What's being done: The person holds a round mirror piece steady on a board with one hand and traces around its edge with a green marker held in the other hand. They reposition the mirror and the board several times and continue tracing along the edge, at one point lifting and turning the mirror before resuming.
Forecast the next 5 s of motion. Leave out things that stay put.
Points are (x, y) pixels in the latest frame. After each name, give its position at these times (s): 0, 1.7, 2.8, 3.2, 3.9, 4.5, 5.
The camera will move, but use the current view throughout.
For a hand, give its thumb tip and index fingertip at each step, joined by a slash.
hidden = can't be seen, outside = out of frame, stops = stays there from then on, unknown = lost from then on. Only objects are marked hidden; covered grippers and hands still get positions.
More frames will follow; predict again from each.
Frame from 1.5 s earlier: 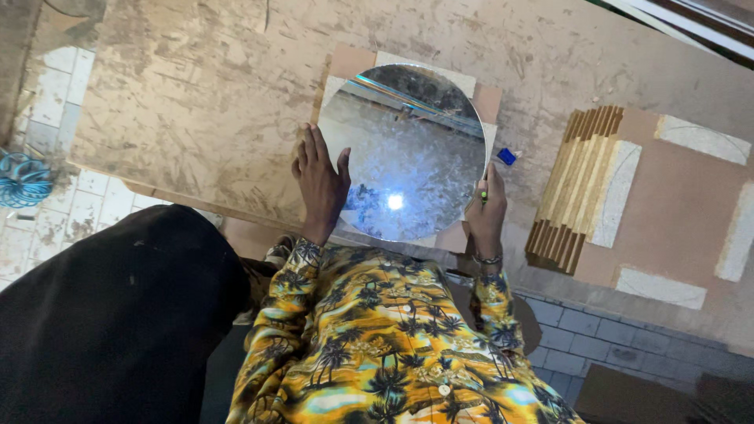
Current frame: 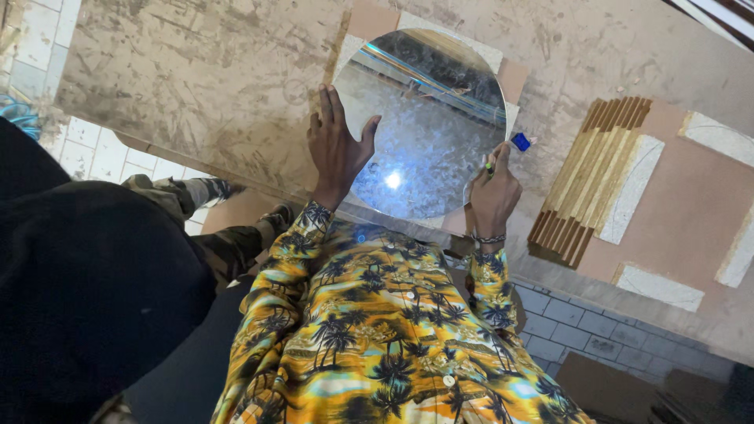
round mirror: (419, 124) (406, 128) (406, 121) (413, 122) (402, 126) (402, 128) (400, 136)
green pencil-style marker: (490, 166) hidden (469, 72) (499, 131) (516, 141) (511, 171) (463, 244)
left hand: (377, 119)/(327, 89) (396, 226)/(421, 194) (395, 214)/(422, 181) (391, 219)/(418, 183) (459, 138)/(445, 86) (458, 141)/(445, 92) (458, 142)/(445, 93)

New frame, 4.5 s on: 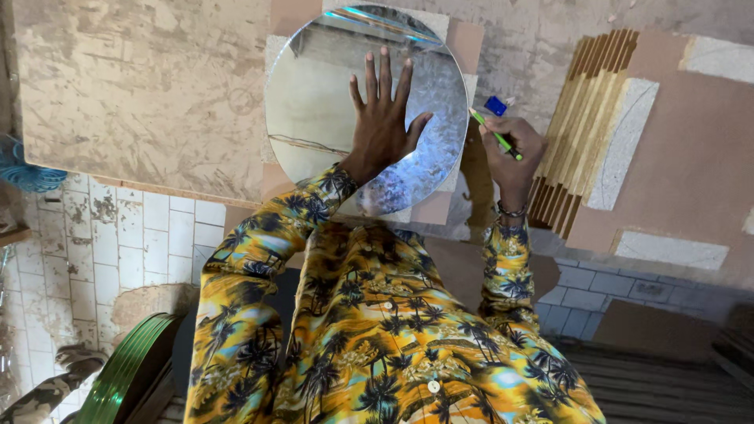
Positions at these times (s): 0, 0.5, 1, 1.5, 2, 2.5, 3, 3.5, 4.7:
round mirror: (366, 111) (366, 119) (374, 109) (377, 117) (379, 118) (376, 113) (375, 114) (379, 114) (403, 96)
green pencil-style marker: (495, 134) (449, 225) (468, 44) outside outside (494, 34) (503, 46) outside (299, 109)
left hand: (430, 112)/(405, 60) (430, 114)/(405, 62) (438, 111)/(413, 58) (441, 117)/(421, 65) (440, 121)/(420, 70) (440, 119)/(418, 68) (440, 117)/(418, 67) (446, 117)/(422, 63) (458, 90)/(443, 49)
right hand: (485, 127)/(492, 126) (436, 218)/(440, 213) (457, 46)/(461, 40) outside (405, 0)/outside (482, 38)/(492, 34) (489, 42)/(498, 39) outside (297, 119)/(297, 111)

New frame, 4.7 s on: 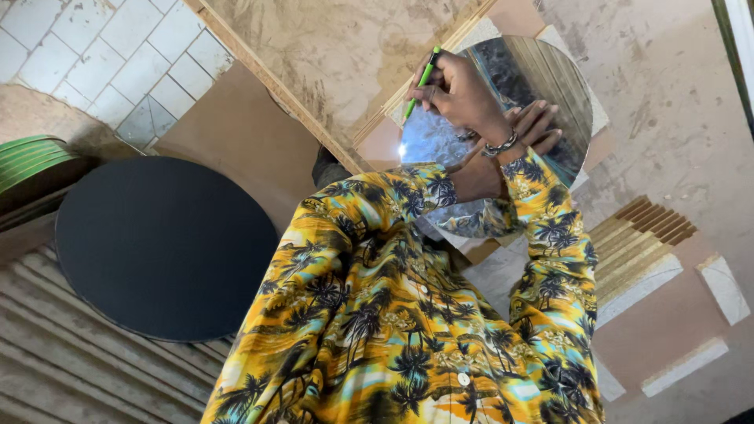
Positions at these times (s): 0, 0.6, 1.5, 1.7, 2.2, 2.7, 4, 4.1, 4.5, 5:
round mirror: (495, 135) (493, 133) (500, 135) (500, 137) (494, 150) (492, 156) (494, 135) (510, 150) (650, 305) (653, 333)
green pencil-style marker: (422, 84) (484, 24) (596, 237) (456, 231) (401, 208) (438, 252) (549, 226) (557, 243) (643, 404) (680, 406)
left hand: (540, 165)/(557, 128) (523, 182)/(509, 167) (540, 183)/(561, 127) (528, 190)/(559, 132) (525, 191)/(556, 139) (524, 192)/(555, 141) (458, 93)/(452, 50) (473, 107)/(469, 70) (604, 283)/(635, 260) (608, 336)/(628, 304)
right hand: (413, 90)/(419, 83) (484, 4)/(487, 5) (587, 232)/(599, 240) (457, 225)/(467, 228) (400, 203)/(405, 212) (435, 248)/(441, 256) (544, 219)/(557, 205) (555, 238)/(568, 223) (665, 390)/(672, 377) (692, 392)/(698, 383)

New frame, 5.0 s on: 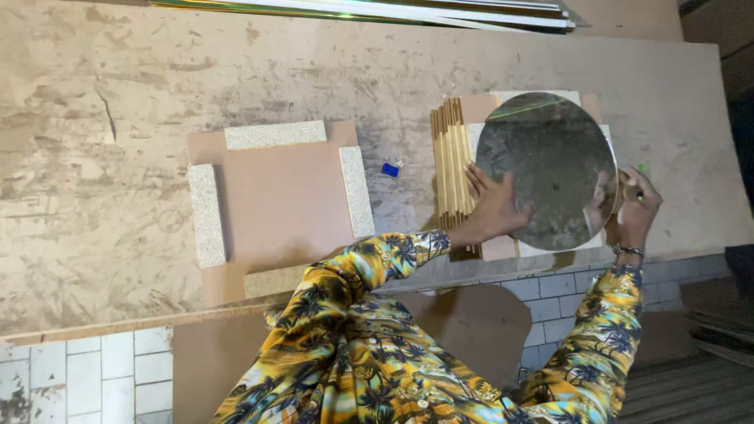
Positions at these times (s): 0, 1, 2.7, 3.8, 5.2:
round mirror: (547, 172) (543, 170) (358, 178) (295, 204) (293, 199)
green pencil-style marker: (640, 186) (658, 208) (458, 218) (382, 223) (354, 198)
left hand: (530, 207)/(513, 175) (461, 218)/(453, 187) (297, 253)/(276, 234) (261, 222)/(220, 205) (279, 237)/(260, 205)
right hand: (629, 170)/(625, 160) (659, 202)/(668, 188) (437, 219)/(441, 218) (373, 215)/(379, 191) (356, 194)/(357, 157)

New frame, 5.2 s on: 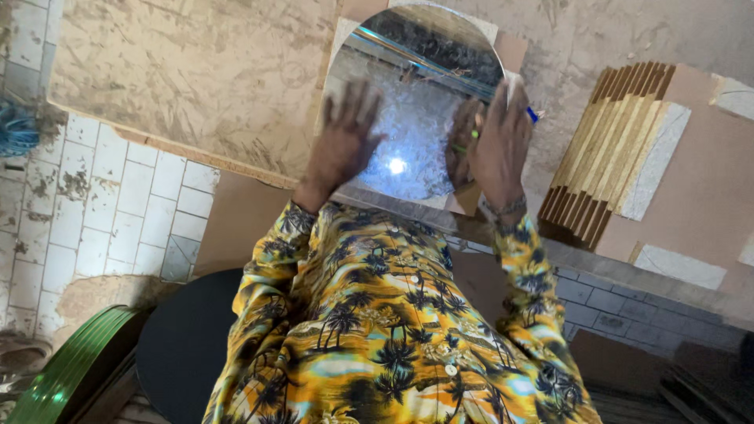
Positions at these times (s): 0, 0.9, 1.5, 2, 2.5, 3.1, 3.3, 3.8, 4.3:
round mirror: (415, 102) (419, 101) (416, 100) (414, 98) (405, 100) (399, 112) (396, 114) (395, 114) (405, 110)
green pencil-style marker: (476, 130) (453, 40) (447, 32) (484, 77) (538, 96) (511, 96) (515, 116) (497, 196) (572, 235)
left hand: (380, 137)/(377, 94) (397, 208)/(424, 181) (393, 199)/(420, 182) (398, 200)/(417, 174) (454, 102)/(437, 48) (442, 108)/(432, 56) (439, 111)/(434, 59) (440, 115)/(432, 65) (448, 112)/(440, 61)
right hand: (478, 125)/(507, 84) (451, 36)/(450, 6) (448, 29)/(447, 4) (499, 40)/(506, 14) (537, 89)/(532, 87) (502, 95)/(510, 94) (505, 110)/(513, 110) (489, 190)/(493, 191) (561, 228)/(569, 226)

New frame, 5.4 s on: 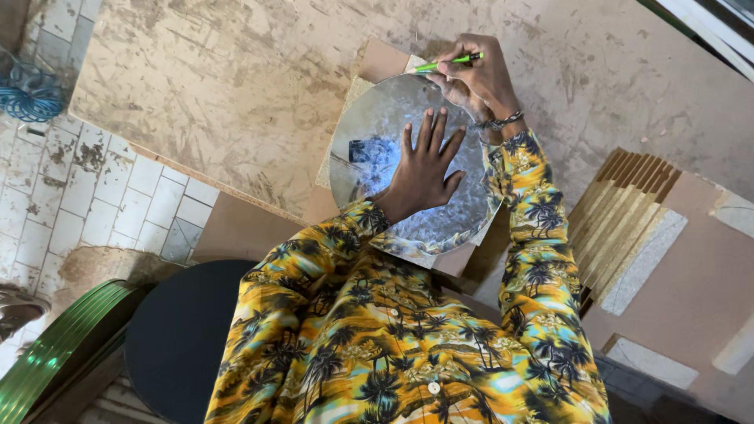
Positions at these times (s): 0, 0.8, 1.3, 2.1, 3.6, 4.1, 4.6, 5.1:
round mirror: (417, 164) (417, 162) (416, 163) (439, 154) (445, 156) (447, 156) (446, 153) (440, 150)
green pencil-style marker: (448, 62) (530, 128) (547, 148) (350, 146) (348, 123) (341, 153) hidden hidden
left hand: (462, 175)/(460, 126) (460, 175)/(460, 127) (458, 176)/(457, 128) (489, 121)/(489, 98) (492, 135)/(493, 106) (494, 131)/(497, 103) (488, 190)/(481, 132) (486, 167)/(479, 116)
right hand: (437, 66)/(445, 63) (524, 126)/(533, 127) (539, 142)/(548, 143) (345, 156)/(348, 149) (348, 123)/(345, 122) (348, 147)/(343, 144) unknown

